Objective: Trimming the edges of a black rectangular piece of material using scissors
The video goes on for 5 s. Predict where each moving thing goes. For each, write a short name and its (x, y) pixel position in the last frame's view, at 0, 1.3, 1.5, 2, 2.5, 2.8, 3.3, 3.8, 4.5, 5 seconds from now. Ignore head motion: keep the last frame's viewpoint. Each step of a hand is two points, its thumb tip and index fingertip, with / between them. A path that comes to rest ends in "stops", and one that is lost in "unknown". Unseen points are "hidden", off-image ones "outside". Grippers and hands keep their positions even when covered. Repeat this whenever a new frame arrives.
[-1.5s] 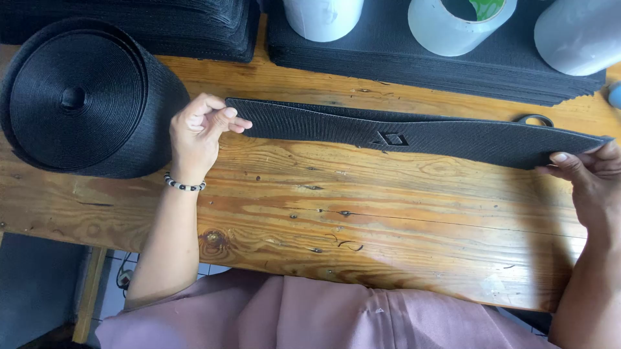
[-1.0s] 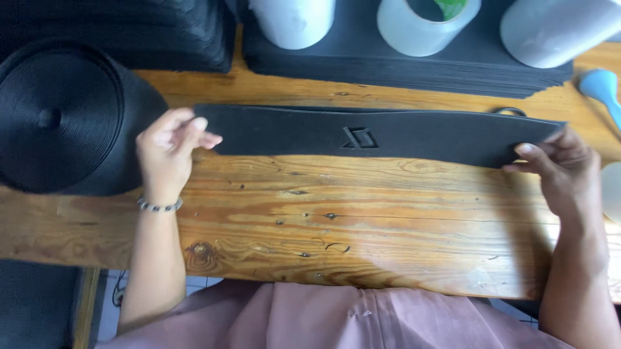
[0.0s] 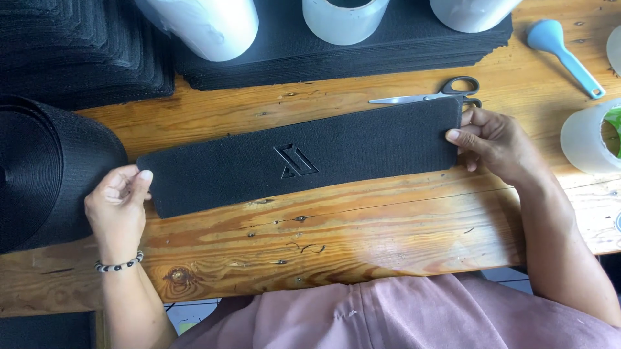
black layered strip with cut-out logo: (301, 159) (339, 143) (369, 125) (377, 125) stops
left hand: (146, 173)/(142, 171) (186, 167)/(181, 166) (208, 142)/(203, 146) (222, 138)/(216, 141) (219, 138)/(217, 144) (219, 139)/(215, 146) (222, 140)/(220, 141) (217, 139)/(205, 124) (230, 161)/(230, 138) (233, 165)/(234, 143)
right hand: (449, 134)/(454, 136) (492, 115)/(492, 114) (527, 103)/(536, 103) (532, 104)/(538, 106) (534, 99)/(536, 102) (531, 98)/(537, 105) (532, 98)/(536, 103) (532, 98)/(537, 99) (530, 97)/(531, 100) (532, 90)/(524, 79)

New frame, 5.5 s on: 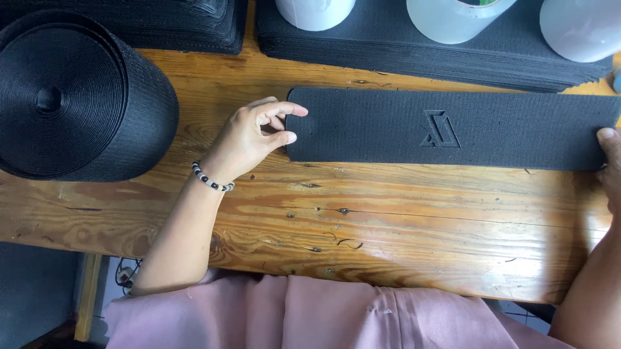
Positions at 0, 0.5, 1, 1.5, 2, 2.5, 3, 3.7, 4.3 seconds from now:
black layered strip with cut-out logo: (445, 128) (445, 129) (442, 127) (438, 126) (440, 127) (419, 132) (380, 138) (378, 139) (367, 153)
left hand: (294, 138)/(306, 118) (293, 138)/(306, 121) (289, 132)/(303, 115) (286, 129)/(300, 110) (288, 133)/(301, 115) (269, 128)/(284, 109) (225, 142)/(232, 122) (224, 144)/(232, 126) (213, 164)/(223, 145)
right hand: (608, 131)/(602, 128) (609, 133)/(605, 147) (605, 130)/(594, 132) (604, 132)/(598, 143) (606, 134)/(601, 135) (586, 145)/(590, 157) (541, 151)/(545, 151) (538, 146)/(544, 153) (527, 157)/(536, 164)

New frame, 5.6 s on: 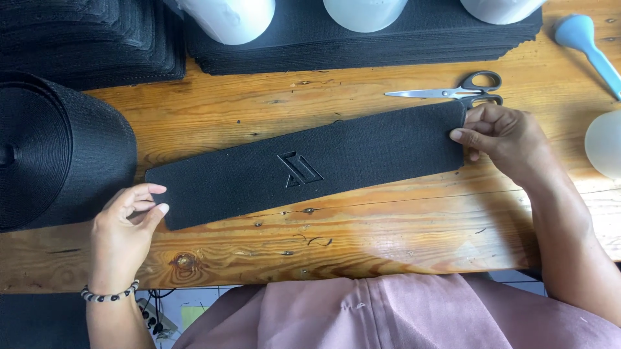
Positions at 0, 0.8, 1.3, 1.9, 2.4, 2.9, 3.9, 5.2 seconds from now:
black layered strip with cut-out logo: (307, 166) (286, 189) (263, 227) (258, 218) (258, 218) stops
left hand: (161, 209)/(163, 192) (215, 198)/(206, 164) (338, 143)/(305, 162) (323, 132)/(293, 152) stops
right hand: (453, 135)/(471, 135) (437, 145)/(449, 142) (376, 148)/(372, 141) (376, 158)/(374, 159) (377, 158)/(374, 159) (371, 154)/(367, 154) (378, 147)/(378, 168) (368, 147)/(369, 155)

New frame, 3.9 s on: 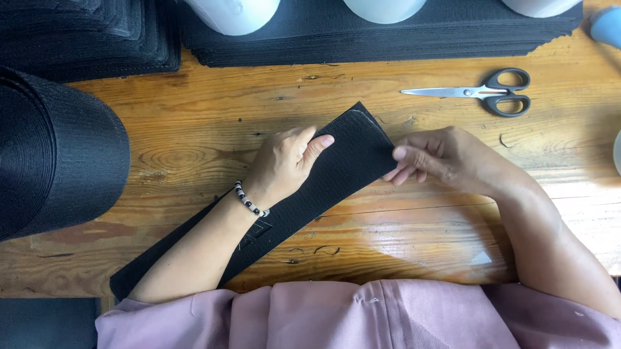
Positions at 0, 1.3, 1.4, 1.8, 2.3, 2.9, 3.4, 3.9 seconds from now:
left hand: (328, 140)/(309, 150) (333, 137)/(306, 154) (325, 132)/(307, 156) (324, 134)/(330, 123) (327, 147)/(344, 140) (334, 153)/(348, 139) stops
right hand: (396, 153)/(393, 175) (384, 151)/(384, 160) (383, 151)/(384, 159) (383, 150)/(384, 158) (385, 150)/(384, 158) (384, 151)/(385, 159) (412, 118)/(387, 134) (383, 155)/(382, 162)

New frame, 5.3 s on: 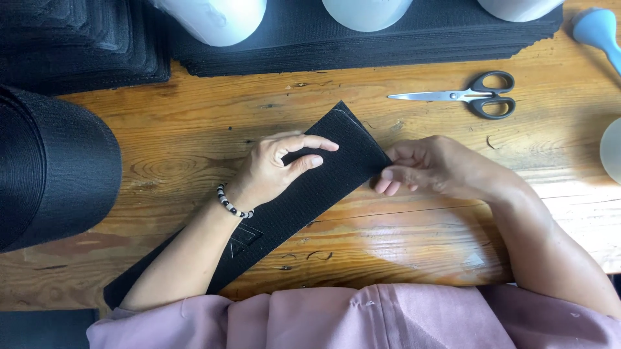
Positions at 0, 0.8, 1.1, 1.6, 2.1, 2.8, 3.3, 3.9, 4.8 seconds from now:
black layered strip with cut-out logo: (252, 230) (251, 228) (249, 226) (245, 227) (234, 226) stops
black-handled scissors: (458, 96) (458, 96) (458, 96) (435, 96) (408, 109) (398, 152) stops
left hand: (323, 160)/(334, 148) (320, 157)/(330, 145) (316, 152)/(325, 140) (308, 149)/(316, 134) (297, 144)/(305, 128) (291, 139)/(299, 123) stops
right hand: (384, 175)/(378, 184) (400, 161)/(392, 161) (497, 103)/(496, 80) (465, 118)/(474, 99) (440, 136)/(433, 129) (413, 197)/(419, 176) (411, 193)/(414, 175) stops

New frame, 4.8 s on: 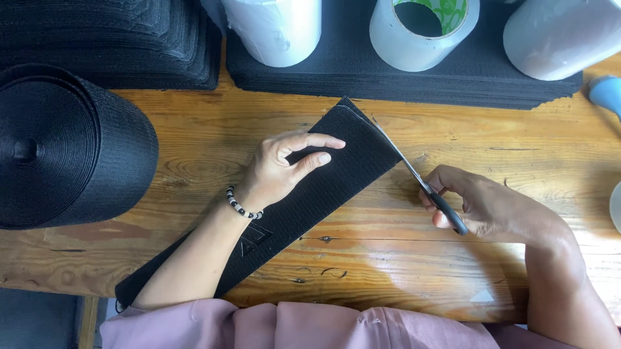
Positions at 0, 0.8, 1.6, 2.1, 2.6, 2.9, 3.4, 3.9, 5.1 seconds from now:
left hand: (329, 158)/(339, 144) (330, 158)/(340, 146) (330, 158)/(340, 145) (329, 158)/(339, 145) (331, 160)/(339, 148) (330, 159)/(338, 151) (329, 160)/(339, 154) (331, 161)/(339, 156) (333, 164)/(340, 161)
right hand: (430, 219)/(431, 205) (430, 219)/(432, 204) (436, 222)/(439, 209) (438, 219)/(440, 206) (426, 224)/(435, 199) (425, 232)/(437, 199) (422, 233)/(443, 198) (421, 238)/(437, 197) (430, 241)/(453, 203)

